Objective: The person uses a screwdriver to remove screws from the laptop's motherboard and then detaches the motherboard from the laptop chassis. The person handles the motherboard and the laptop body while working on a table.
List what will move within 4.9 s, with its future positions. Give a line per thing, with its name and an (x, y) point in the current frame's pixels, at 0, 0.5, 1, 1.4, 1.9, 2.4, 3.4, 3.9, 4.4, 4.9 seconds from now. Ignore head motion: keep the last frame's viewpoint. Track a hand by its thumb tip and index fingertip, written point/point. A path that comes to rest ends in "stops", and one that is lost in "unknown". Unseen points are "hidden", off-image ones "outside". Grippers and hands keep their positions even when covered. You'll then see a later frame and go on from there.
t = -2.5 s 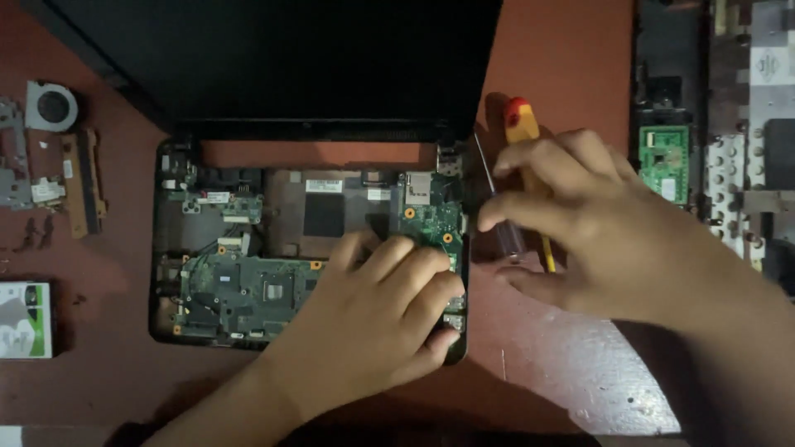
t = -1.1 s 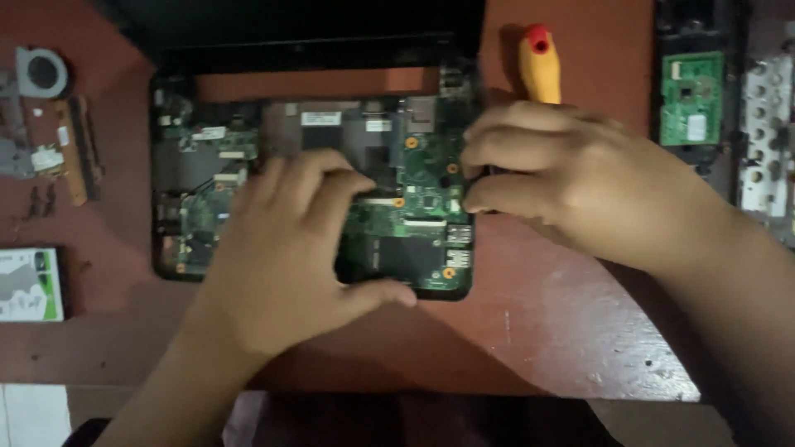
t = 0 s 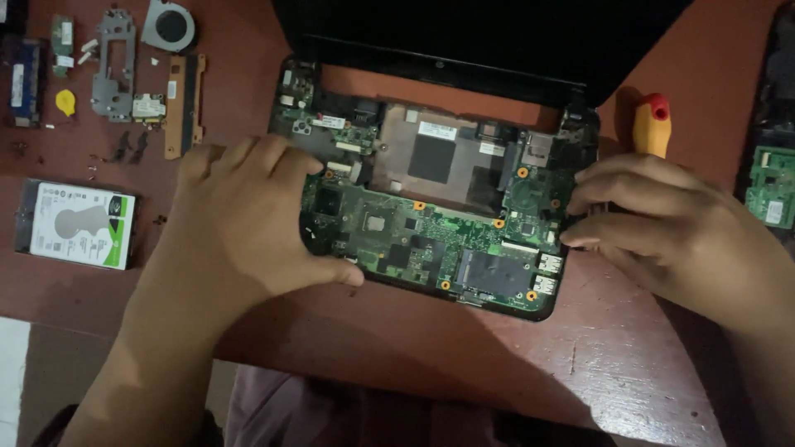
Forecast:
open black laptop chassis: (432, 147) (431, 148) (434, 145) (446, 157) (445, 156) (447, 156) (451, 157) (453, 158) (449, 157) (447, 161)
green motherboard: (441, 238) (442, 240) (444, 238) (450, 248) (445, 245) (449, 250) stops
left hand: (360, 283)/(311, 170) (358, 290)/(303, 172) (348, 266)/(314, 174) (345, 281)/(324, 177) (341, 275)/(318, 173) (344, 294)/(332, 170) (481, 333)/(480, 203) (488, 328)/(487, 232) (382, 317)/(393, 167) (368, 306)/(381, 174)
right hand: (587, 243)/(574, 241) (583, 240)/(574, 241) (584, 245)/(573, 238) (586, 256)/(576, 252) (586, 267)/(574, 257) (584, 267)/(574, 255) (593, 265)/(580, 258) (594, 266)/(580, 259) (595, 262)/(580, 260) (595, 237)/(545, 194)

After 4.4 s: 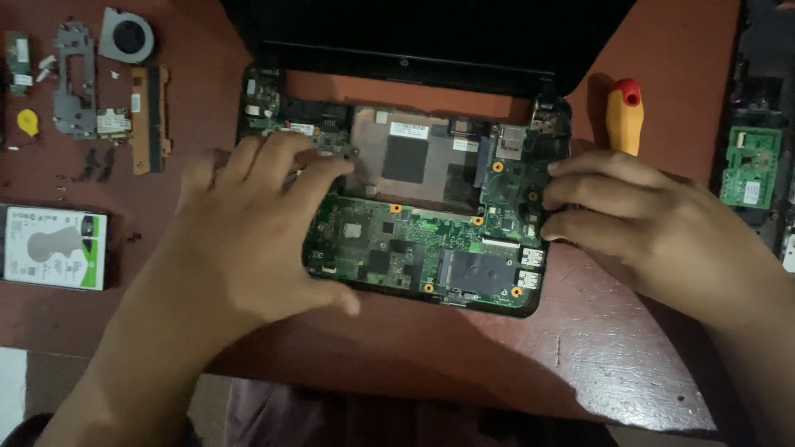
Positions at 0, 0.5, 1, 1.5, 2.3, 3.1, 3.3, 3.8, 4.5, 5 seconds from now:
open black laptop chassis: (406, 147) (411, 149) (402, 148) (402, 149) (405, 149) (406, 146) (404, 153) (420, 180) (413, 175) (410, 175)
green motherboard: (420, 240) (421, 241) (424, 244) (422, 245) (417, 244) (415, 242) (429, 250) (438, 270) stops
left hand: (361, 317)/(350, 164) (347, 307)/(340, 172) (347, 313)/(341, 172) (347, 298)/(341, 178) (343, 286)/(337, 175) (335, 285)/(327, 163) (344, 315)/(342, 179) (346, 338)/(363, 221) (324, 295)/(351, 233) (319, 288)/(352, 239)
right hand: (568, 235)/(551, 235) (562, 213)/(506, 177) (490, 174)/(479, 175) (497, 176)/(482, 180) (495, 172)/(485, 189) (488, 188)/(476, 149) (492, 190)/(482, 155) (575, 131)/(552, 137) (545, 180)/(554, 129) (544, 202)/(562, 139)

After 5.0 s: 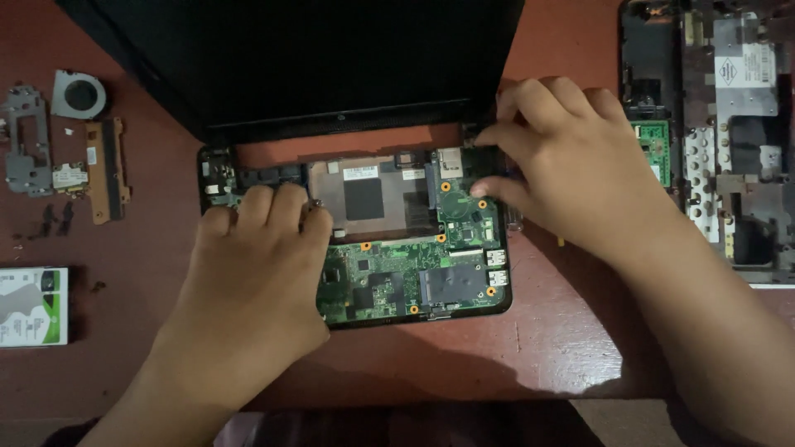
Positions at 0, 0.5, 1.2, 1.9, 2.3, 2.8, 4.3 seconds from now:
open black laptop chassis: (361, 187) (357, 166) (339, 164) stops
green motherboard: (393, 268) (393, 268) (397, 270) (389, 269) (389, 269) (389, 268) (395, 289)
yellow screwdriver with red cap: (559, 238) (559, 238) (546, 225) (535, 224) (525, 221) (532, 187) (532, 187)
thin black wire: hidden (480, 173) (486, 149) (485, 143) (483, 144) (485, 144) (496, 163)
left hand: (286, 302)/(313, 252) (448, 227)/(411, 200) (445, 184)/(412, 214) (440, 184)/(410, 207) (437, 185)/(406, 211) (438, 184)/(412, 211) (438, 191)/(416, 203)
right hand: (482, 197)/(487, 140) (476, 192)/(483, 146) (496, 148)/(485, 149) (498, 150)/(486, 150) (497, 149)/(484, 152) (497, 149)/(485, 151) (512, 171)/(499, 160)

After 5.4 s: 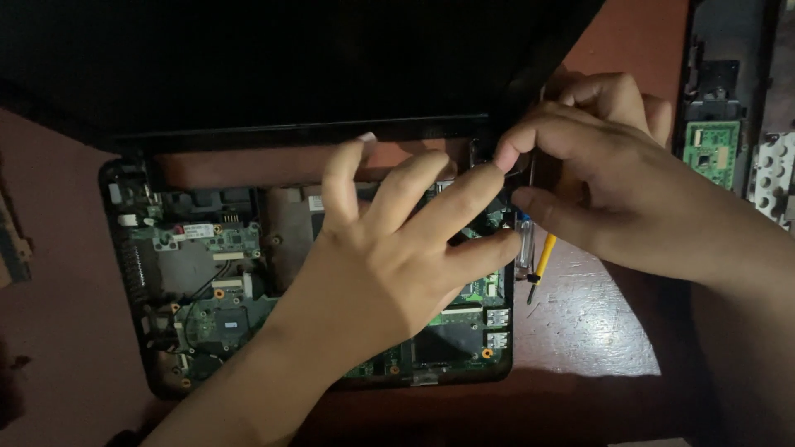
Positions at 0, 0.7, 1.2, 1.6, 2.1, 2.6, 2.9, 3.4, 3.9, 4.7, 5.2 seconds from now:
open black laptop chassis: (313, 214) (313, 214) (313, 214) (343, 199) (326, 179) (338, 186) (320, 207) (300, 213) stops
green motherboard: (379, 320) (379, 320) (379, 320) (379, 320) (331, 331) (322, 315) (325, 314) (330, 311) (331, 312) (333, 312) (337, 315)
yellow screwdriver with red cap: (559, 205) (559, 205) (559, 205) (559, 205) (588, 179) (545, 148) (561, 190) stops
screwdriver with clear blue handle: (524, 220) (524, 220) (524, 220) (524, 220) (576, 249) hidden hidden hidden hidden hidden hidden
thin black wire: (512, 184) (509, 183) (513, 230) (526, 246) (480, 259) (487, 269) (487, 269) (501, 266) (496, 247) (502, 256) (493, 212)
left hand: (473, 229)/(500, 239) (476, 240)/(498, 247) (449, 214)/(386, 196) (438, 246)/(398, 223) (411, 241)/(380, 227) (412, 239)/(382, 226) (411, 239)/(378, 223) (419, 244)/(372, 238) stops
right hand: (522, 207)/(499, 172) (520, 206)/(497, 174) (519, 227)/(494, 175) (518, 239)/(496, 179) (491, 238)/(511, 194) (483, 225)/(515, 239) (471, 270)/(481, 264) (471, 262)/(472, 248) (481, 236)/(483, 231) (474, 237)/(490, 216) (468, 257)/(484, 230)

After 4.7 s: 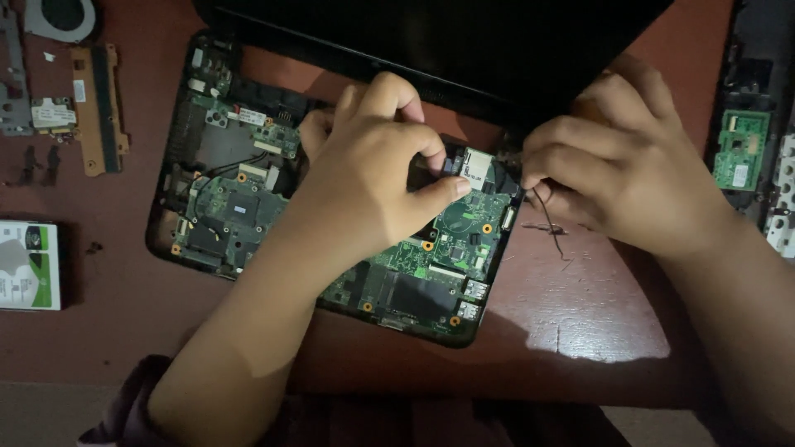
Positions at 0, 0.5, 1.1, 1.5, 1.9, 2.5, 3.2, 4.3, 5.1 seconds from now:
open black laptop chassis: (366, 155) (366, 155) (366, 164) (374, 158) (368, 170) (365, 169) (362, 168) (357, 174) (353, 174)
thin black wire: (544, 211) (534, 180) stops
left hand: (469, 194)/(426, 184) (466, 199)/(426, 190) (461, 197)/(423, 185) (462, 194)/(424, 178) (441, 311)/(403, 235) (405, 338)/(409, 244) (388, 344)/(392, 245) (282, 322)/(225, 186) (261, 305)/(220, 182)
right hand: (524, 184)/(537, 172) (516, 203)/(531, 182) (496, 282)/(485, 286) (489, 290)/(493, 284) (490, 290)/(496, 291) (502, 293)/(490, 296) (497, 304)/(490, 292) (489, 302)/(498, 297) (493, 309)/(493, 293)

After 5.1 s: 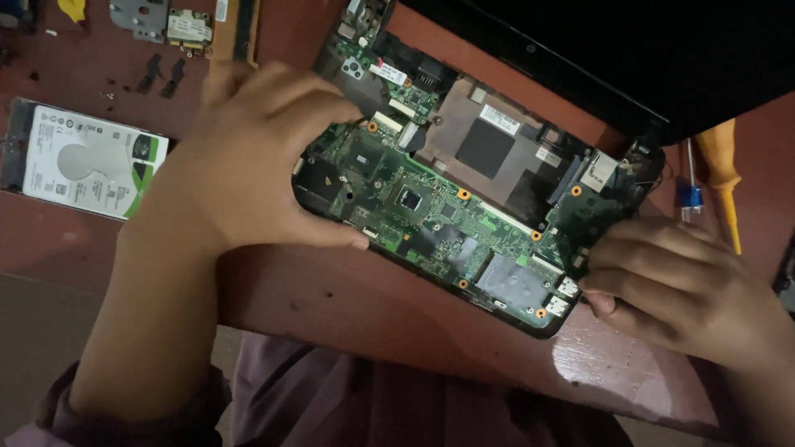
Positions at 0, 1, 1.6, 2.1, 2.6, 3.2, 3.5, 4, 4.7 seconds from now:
green motherboard: (470, 232) (466, 234) (477, 237) (473, 234) (471, 234) (478, 242) (483, 246) (481, 240) (481, 240)
left hand: (356, 250)/(352, 117) (371, 246)/(345, 110) (445, 244)/(462, 247) (402, 226)/(451, 207) (386, 254)/(440, 204) (396, 266)/(431, 233) (410, 279)/(433, 234) (411, 269)/(430, 227) (415, 268)/(431, 226)
right hand: (587, 296)/(589, 281) (599, 286)/(582, 287) (589, 292)/(584, 296) (590, 296)/(586, 300) (598, 309)/(582, 298) (590, 315)/(579, 296) (587, 304)/(604, 296) (588, 305)/(605, 282) (579, 312)/(599, 279)

